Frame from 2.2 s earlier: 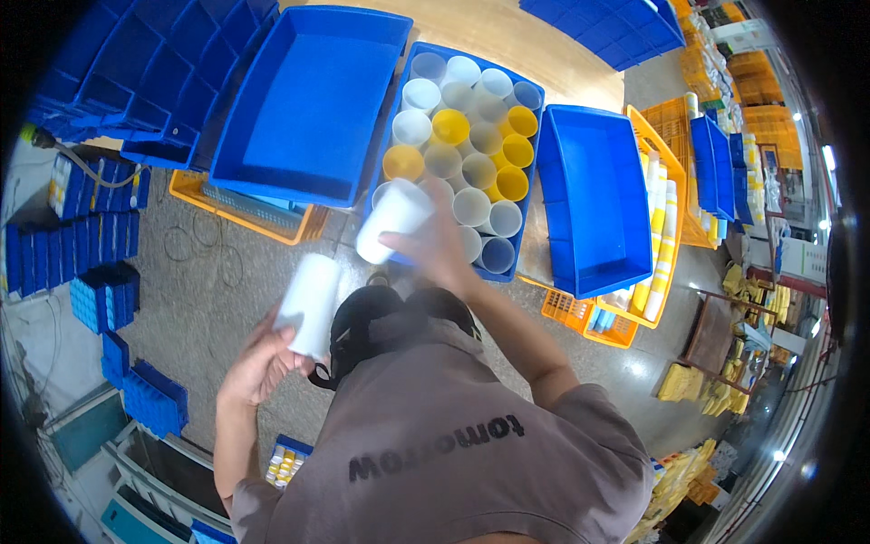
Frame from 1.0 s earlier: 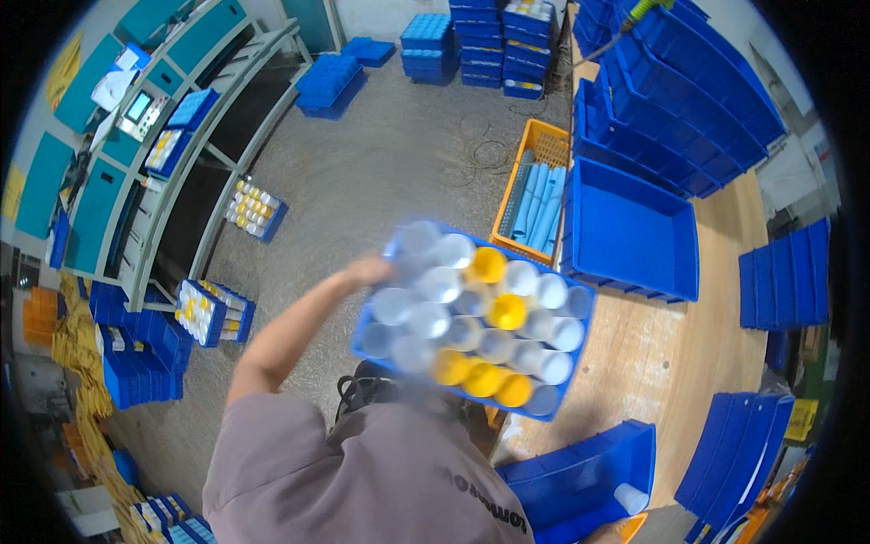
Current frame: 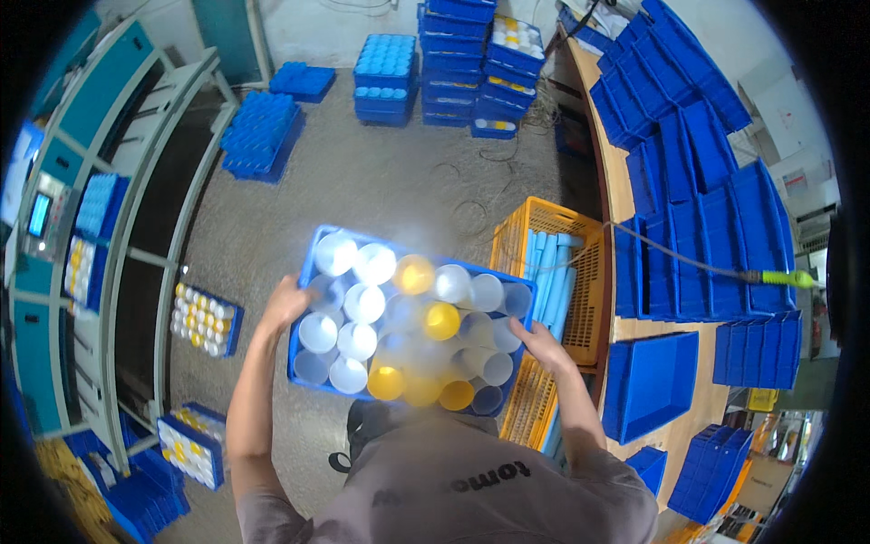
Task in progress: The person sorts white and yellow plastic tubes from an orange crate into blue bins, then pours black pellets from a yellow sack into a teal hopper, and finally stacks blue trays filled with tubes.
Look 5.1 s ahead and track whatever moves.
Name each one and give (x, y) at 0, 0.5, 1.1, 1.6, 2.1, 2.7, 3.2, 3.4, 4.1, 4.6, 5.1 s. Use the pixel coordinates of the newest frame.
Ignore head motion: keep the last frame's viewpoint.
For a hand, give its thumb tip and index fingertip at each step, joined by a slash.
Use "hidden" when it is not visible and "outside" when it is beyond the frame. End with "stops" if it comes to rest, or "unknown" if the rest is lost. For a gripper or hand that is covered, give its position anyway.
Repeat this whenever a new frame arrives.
blue tray of empty white and yellow tubes: (411, 324) (511, 132) (532, 36) stops
blue tray of white and yellow tubes with white pellets: (82, 269) (82, 269) (82, 269) (82, 269) (82, 269) (83, 270) (98, 284) (106, 293) (186, 319) stops
left hand: (316, 296)/(315, 288) (354, 142)/(345, 139) (301, 313)/(308, 328) (307, 337)/(313, 340) (199, 333)/(205, 331) (95, 290)/(102, 291) (105, 301)/(110, 305) (121, 314)/(125, 317) (209, 344)/(213, 345) (245, 352)/(249, 353) (170, 285)/(175, 285)
right hand: (510, 321)/(512, 325) (545, 171)/(542, 174) (528, 67)/(520, 70) (319, 202)/(324, 207) (211, 205)/(216, 204) (87, 247)/(86, 242) (102, 247)/(108, 247) (112, 249)/(118, 247) (197, 278)/(201, 273) (178, 268)/(184, 260) (116, 187)/(123, 198)

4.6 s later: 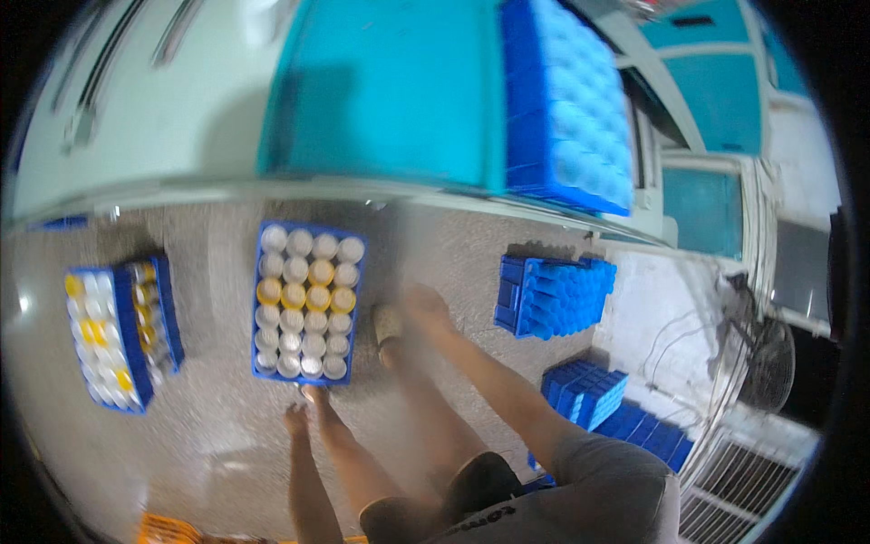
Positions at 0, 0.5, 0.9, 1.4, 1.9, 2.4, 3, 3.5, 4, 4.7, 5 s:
blue tray of light blue tubes with black pellets: (574, 109) (570, 103) (591, 208) (553, 308) (470, 379) (445, 322) stops
left hand: (301, 403)/(300, 402) (385, 341)/(383, 339) (493, 278)/(470, 258) (490, 336)/(490, 297) (407, 388)/(405, 378) (380, 336)/(381, 329) (421, 413)/(407, 400) (392, 311)/(394, 319) (486, 352)/(477, 352) (538, 417)/(530, 412) (563, 412)/(556, 407)
right hand: (403, 296)/(412, 284) (602, 185)/(567, 188) (617, 297)/(589, 288) (524, 400)/(516, 385) (458, 431)/(452, 428) (427, 371)/(421, 369) (498, 444)/(493, 440) (521, 435)/(513, 430) (472, 479)/(471, 476) (395, 520)/(387, 515) (448, 508)/(440, 505)

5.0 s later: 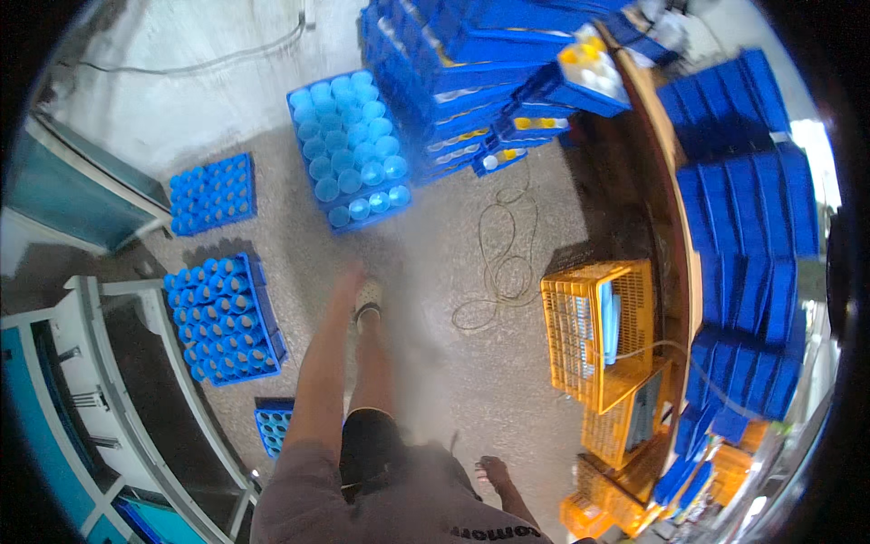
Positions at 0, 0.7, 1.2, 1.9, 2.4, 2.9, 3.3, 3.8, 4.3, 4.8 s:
blue tray of empty light blue tubes: (344, 137) (305, 181) (207, 514) (175, 539) (167, 532) (167, 532) hidden hidden hidden hidden
blue tray of darker blue tubes with gray pellets: (212, 194) (212, 194) (212, 194) (212, 194) (212, 194) (212, 194) (212, 194) (226, 206) (256, 168) (344, 147)
left hand: (361, 266)/(360, 265) (303, 260)/(302, 260) (272, 522)/(268, 517) outside/(218, 537) (326, 348)/(330, 346) (300, 265)/(301, 269) (226, 238)/(232, 240) (214, 253)/(217, 256) (238, 240)/(239, 241) (312, 187)/(308, 186)
right hand: (477, 460)/(479, 454) (517, 372)/(514, 362) (514, 293)/(516, 289) (434, 367)/(438, 354) (450, 310)/(449, 303) (351, 203)/(353, 207) (254, 195)/(264, 193) (249, 200)/(256, 210) (319, 212)/(334, 208) (389, 252)/(399, 249)

